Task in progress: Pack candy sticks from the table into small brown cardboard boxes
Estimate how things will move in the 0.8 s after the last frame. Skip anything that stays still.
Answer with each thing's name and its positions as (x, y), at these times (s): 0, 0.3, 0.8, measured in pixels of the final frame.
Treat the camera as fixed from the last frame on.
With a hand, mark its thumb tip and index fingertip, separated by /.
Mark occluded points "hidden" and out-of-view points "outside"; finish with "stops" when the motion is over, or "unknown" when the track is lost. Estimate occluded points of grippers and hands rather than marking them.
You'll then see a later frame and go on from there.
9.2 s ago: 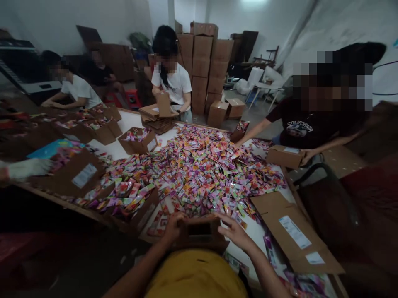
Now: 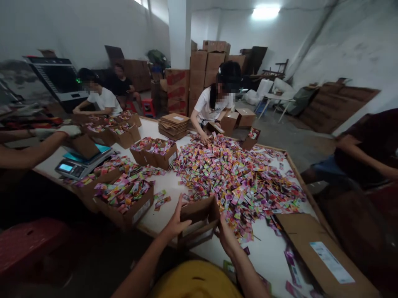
small brown cardboard box with white label: (199, 222) (200, 228) (195, 237)
left hand: (187, 218)/(177, 195) (190, 219)/(182, 200) (183, 234)/(187, 228)
right hand: (225, 213)/(214, 215) (210, 229)/(210, 219) (209, 235)/(208, 232)

